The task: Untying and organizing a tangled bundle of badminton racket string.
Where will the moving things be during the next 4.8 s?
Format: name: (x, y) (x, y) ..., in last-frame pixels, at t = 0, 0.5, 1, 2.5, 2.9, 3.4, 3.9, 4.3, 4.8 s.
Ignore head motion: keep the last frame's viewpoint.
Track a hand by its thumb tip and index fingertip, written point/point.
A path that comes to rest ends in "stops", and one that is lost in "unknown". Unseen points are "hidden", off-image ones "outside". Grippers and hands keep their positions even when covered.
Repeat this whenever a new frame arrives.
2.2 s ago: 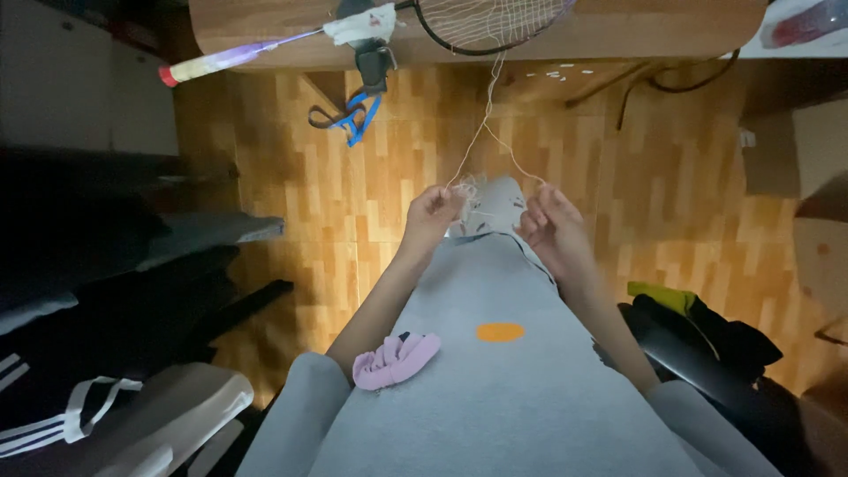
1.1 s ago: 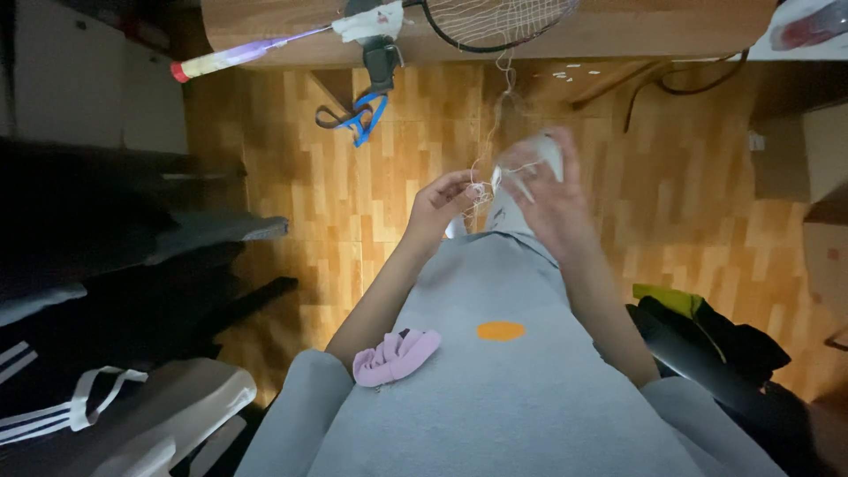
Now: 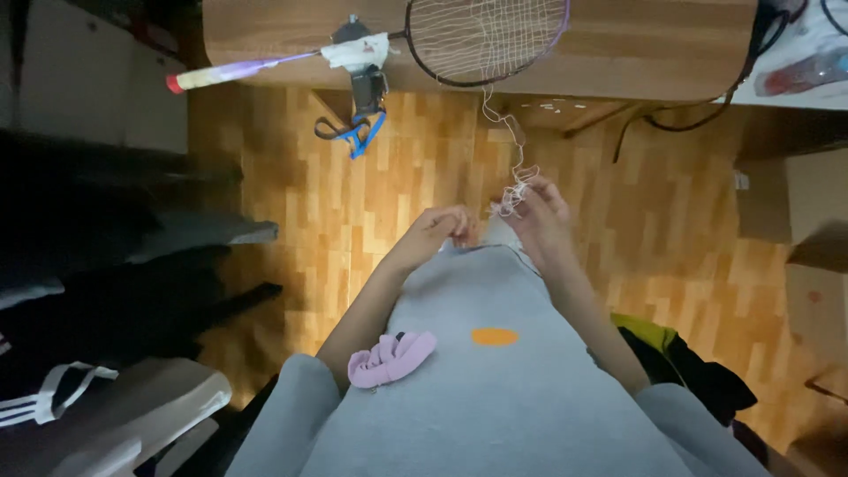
tangled white racket string: (514, 196) (507, 191) (523, 214) (468, 197) (492, 178) (494, 165) (492, 163) stops
left hand: (457, 217)/(459, 234) (505, 208)/(496, 198) (471, 177)/(471, 184) (460, 195)/(454, 198) (478, 178)/(480, 177) (487, 177)/(489, 173) (483, 168)/(483, 171) stops
right hand: (521, 193)/(528, 185) (512, 202)/(530, 185) (533, 219)/(524, 195) (472, 205)/(468, 210) (497, 186)/(490, 180) (501, 167)/(497, 162) (496, 172)/(494, 173) (493, 172)/(493, 177) (490, 174)/(482, 172)

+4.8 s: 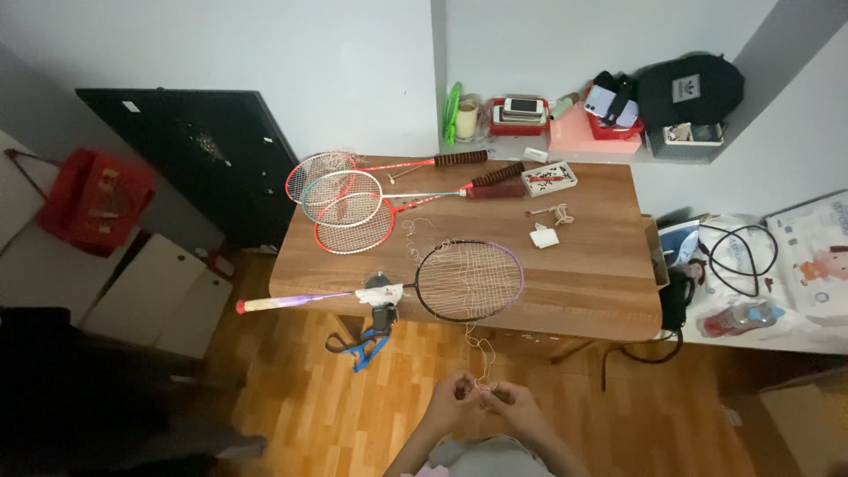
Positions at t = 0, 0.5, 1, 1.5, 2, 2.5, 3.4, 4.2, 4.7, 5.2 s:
left hand: (476, 394)/(474, 393) (491, 393)/(491, 393) (484, 401)/(481, 391) (486, 400)/(484, 390) (485, 397)/(484, 387) (483, 403)/(478, 384) (478, 395)/(481, 378) (488, 400)/(481, 389) stops
right hand: (484, 399)/(477, 397) (490, 399)/(488, 400) (490, 402)/(488, 405) (488, 400)/(489, 404) (488, 399)/(486, 403) (482, 403)/(489, 412) (485, 399)/(482, 398) (486, 398)/(485, 392) (486, 400)/(490, 395) (488, 402)/(483, 394)

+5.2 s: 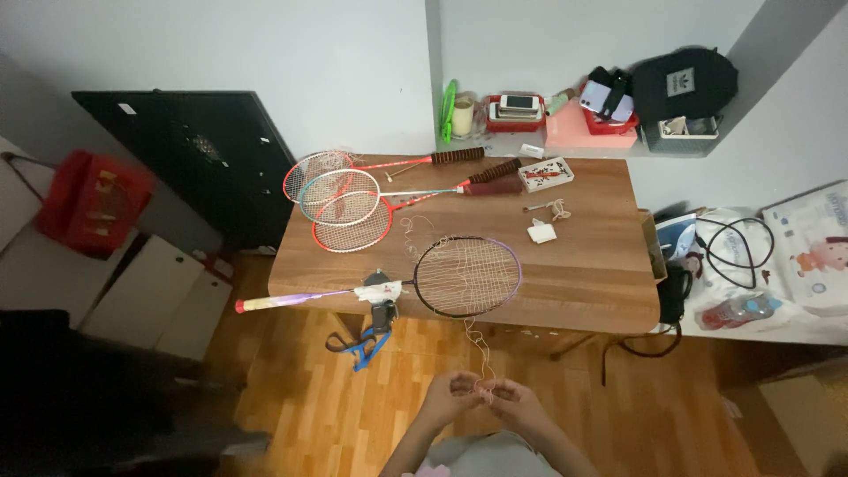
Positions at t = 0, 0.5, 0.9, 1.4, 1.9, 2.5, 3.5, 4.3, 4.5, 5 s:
tangled white racket string: (486, 388) (488, 394) (487, 395) (485, 393) (483, 391) (501, 398) (489, 373) (494, 392) stops
left hand: (483, 400)/(479, 383) (483, 402)/(483, 388) (482, 398)/(478, 389) (481, 394)/(474, 390) (475, 392)/(476, 395) (493, 391)/(499, 385) (489, 363)/(492, 366) (491, 390)/(489, 392) (491, 384)/(491, 390) (497, 397)/(494, 399)
right hand: (486, 398)/(481, 390) (490, 404)/(486, 397) (489, 405)/(488, 400) (487, 403)/(489, 397) (485, 395)/(487, 394) (511, 392)/(503, 384) (493, 378)/(496, 355) (500, 388)/(495, 386) stops

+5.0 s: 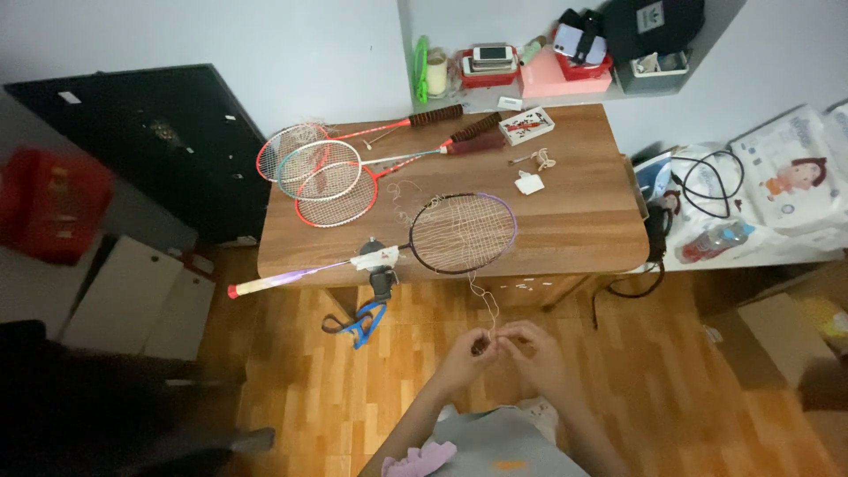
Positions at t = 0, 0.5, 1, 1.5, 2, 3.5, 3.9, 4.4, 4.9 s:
tangled white racket string: (493, 341) (492, 351) (499, 332) (498, 319) (475, 341) (444, 471) (457, 475) (462, 412) (537, 468)
left hand: (496, 348)/(493, 351) (489, 350)/(488, 352) (500, 324)/(500, 328) (497, 322)/(495, 316) (470, 363)/(474, 350) outside outside (433, 388)/(444, 392) (456, 364)/(479, 372)
right hand: (501, 344)/(498, 335) (498, 351)/(495, 349) (506, 316)/(507, 314) (511, 305)/(513, 297) (482, 335)/(488, 313) (466, 263)/(462, 262) (466, 275)/(464, 277) (492, 366)/(486, 374) (609, 452)/(599, 457)

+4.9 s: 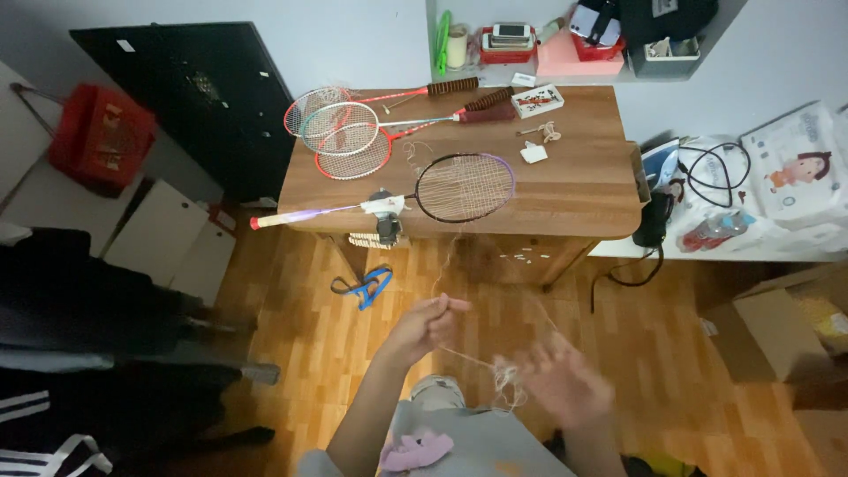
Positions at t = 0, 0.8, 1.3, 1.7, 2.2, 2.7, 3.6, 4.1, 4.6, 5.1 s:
tangled white racket string: (505, 382) (506, 347) (522, 332) (514, 299) (479, 297) (480, 273) (498, 274) (495, 285) (491, 270) (493, 269)
left hand: (444, 297)/(464, 306) (492, 370)/(498, 376) (473, 338)/(474, 349) (493, 334)/(482, 338) (442, 296)/(437, 306) (453, 274)/(463, 252) (487, 282)/(464, 238) (458, 270)/(437, 232) (468, 284)/(446, 238) (493, 294)/(495, 277)
right hand: (568, 360)/(558, 361) (499, 355)/(514, 304) (543, 329)/(556, 289) (548, 310)/(572, 263) (587, 282)/(574, 282) (548, 282)/(553, 271) (522, 287)/(537, 242) (522, 266)/(492, 276) (494, 285)/(488, 281) (498, 285)/(496, 293)

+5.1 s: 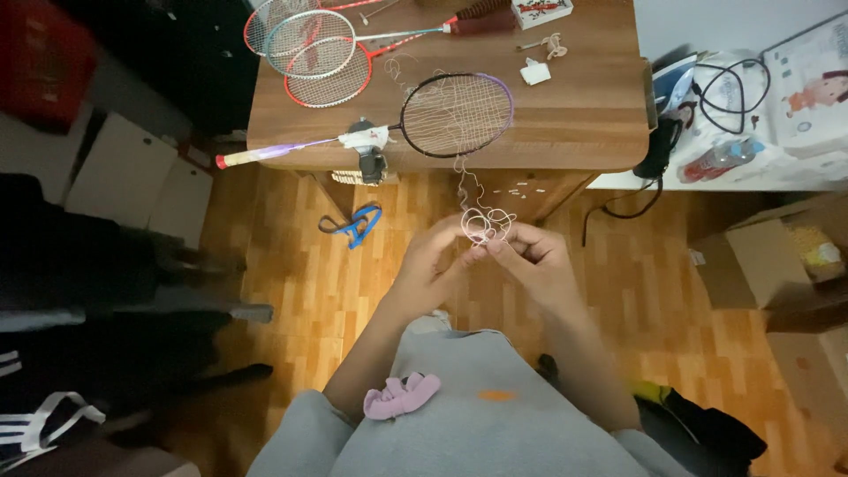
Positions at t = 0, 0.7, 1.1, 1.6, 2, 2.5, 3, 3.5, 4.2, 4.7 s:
tangled white racket string: (485, 227) (485, 234) (481, 226) (480, 231) (473, 230) (467, 228) (475, 214) (473, 217) stops
left hand: (485, 256)/(486, 237) (498, 260)/(492, 243) (485, 247)/(484, 242) (482, 246)/(482, 241) (475, 245)/(473, 237) (472, 244)/(474, 230) (475, 232)/(482, 235) (472, 237)/(475, 239) (477, 246)/(477, 235) (482, 252)/(475, 237)
right hand: (490, 244)/(487, 253) (498, 250)/(493, 256) (506, 248)/(506, 240) (510, 253)/(502, 250) (505, 239)/(505, 229) (489, 245)/(491, 236) (487, 257)/(489, 256) (497, 252)/(498, 249) (504, 246)/(501, 241) (498, 244)/(495, 237)

